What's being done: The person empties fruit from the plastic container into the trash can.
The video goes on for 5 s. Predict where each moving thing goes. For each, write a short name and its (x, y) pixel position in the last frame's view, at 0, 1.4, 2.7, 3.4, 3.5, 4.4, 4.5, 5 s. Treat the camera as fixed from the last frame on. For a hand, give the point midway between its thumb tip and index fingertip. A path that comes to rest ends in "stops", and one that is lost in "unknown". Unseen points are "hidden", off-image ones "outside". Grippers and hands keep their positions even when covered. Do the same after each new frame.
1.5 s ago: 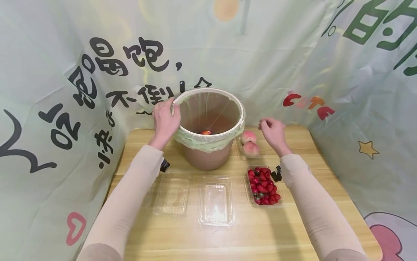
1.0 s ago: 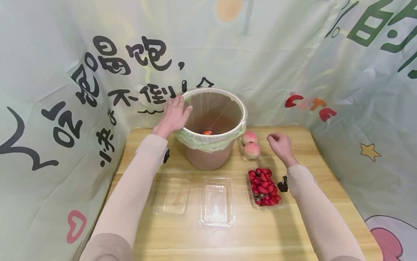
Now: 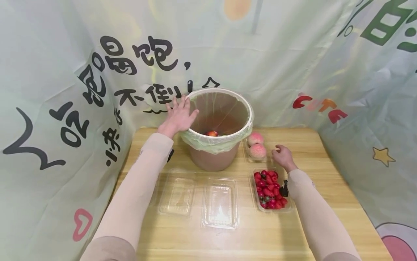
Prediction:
small clear plastic container: (257, 149) (255, 149) (266, 125) (274, 106) (274, 105) (251, 94) (248, 94) (237, 88)
pink peach: (257, 152) (256, 152) (266, 127) (276, 109) (275, 107) (253, 99) (250, 100) (239, 100)
pink peach: (255, 140) (254, 140) (266, 114) (274, 94) (275, 93) (252, 82) (248, 82) (235, 81)
right hand: (280, 148) (274, 149) (285, 126) (293, 107) (293, 105) (270, 97) (267, 97) (258, 97)

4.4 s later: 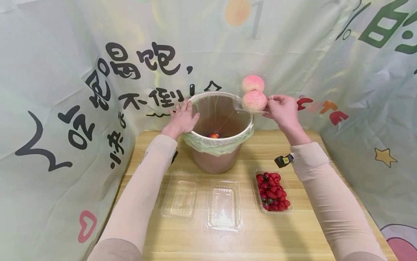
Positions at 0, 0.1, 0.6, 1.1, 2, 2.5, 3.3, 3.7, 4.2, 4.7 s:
small clear plastic container: (252, 96) (249, 96) (238, 91) (231, 93) (230, 92) (232, 90) (236, 82) (237, 82) (244, 80) (254, 81)
pink peach: (254, 102) (251, 102) (240, 102) (235, 106) (233, 107) (235, 104) hidden hidden hidden hidden
pink peach: (253, 84) (249, 84) (237, 84) (226, 87) (223, 90) (225, 87) (224, 133) stops
right hand: (270, 99) (267, 99) (259, 99) (254, 98) (253, 94) (255, 92) (260, 84) (261, 86) (268, 88) (278, 88)

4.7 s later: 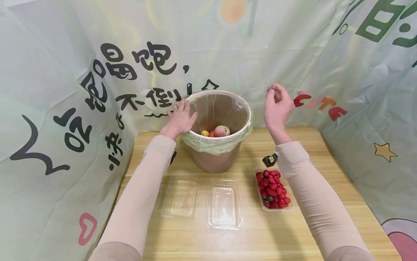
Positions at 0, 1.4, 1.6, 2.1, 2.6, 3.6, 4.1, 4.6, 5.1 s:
small clear plastic container: (251, 78) (267, 85) (268, 88) (272, 100) (271, 113) (261, 139) (261, 145) (261, 148) (262, 149)
right hand: (275, 86) (287, 94) (289, 97) (290, 108) (289, 122) (284, 141) (284, 146) (283, 151) (283, 152)

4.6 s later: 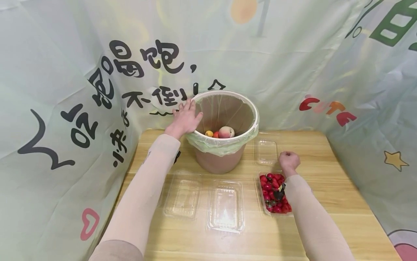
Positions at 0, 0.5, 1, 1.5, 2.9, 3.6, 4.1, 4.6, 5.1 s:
clear plastic berry container: (276, 194) (276, 194) (276, 194) (276, 194) (277, 194) (276, 194) (278, 189) (285, 165) (287, 137)
pile of red strawberries and cherries: (275, 194) (275, 194) (275, 194) (275, 194) (276, 194) (276, 193) (278, 187) (285, 164) (287, 136)
right hand: (289, 154) (289, 155) (295, 158) (297, 169) (292, 181) (293, 181) (298, 178) (305, 153) (309, 124)

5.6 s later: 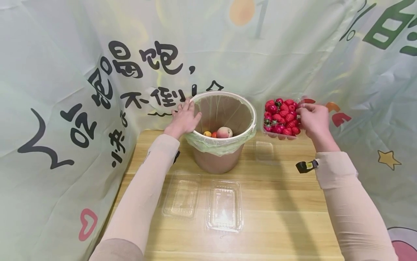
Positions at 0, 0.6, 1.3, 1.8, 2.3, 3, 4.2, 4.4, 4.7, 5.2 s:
clear plastic berry container: (282, 119) (264, 101) (242, 99) (237, 98) (235, 98) (232, 97) (227, 93) stops
pile of red strawberries and cherries: (282, 117) (264, 100) (243, 99) (237, 99) (234, 100) (230, 99) (228, 107) stops
right hand: (302, 107) (286, 90) (265, 81) (255, 80) (249, 79) (246, 77) (240, 75) stops

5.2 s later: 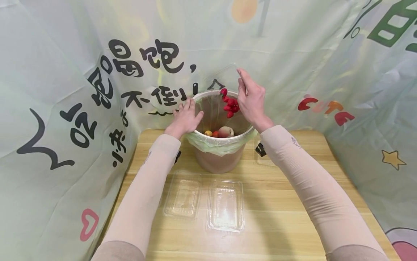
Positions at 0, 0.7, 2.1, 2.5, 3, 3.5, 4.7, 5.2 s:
clear plastic berry container: (229, 91) (228, 92) (234, 88) (241, 84) (258, 80) (277, 85) (283, 129) (273, 149)
right hand: (242, 73) (241, 73) (248, 70) (258, 66) (277, 65) (299, 69) (301, 117) (292, 136)

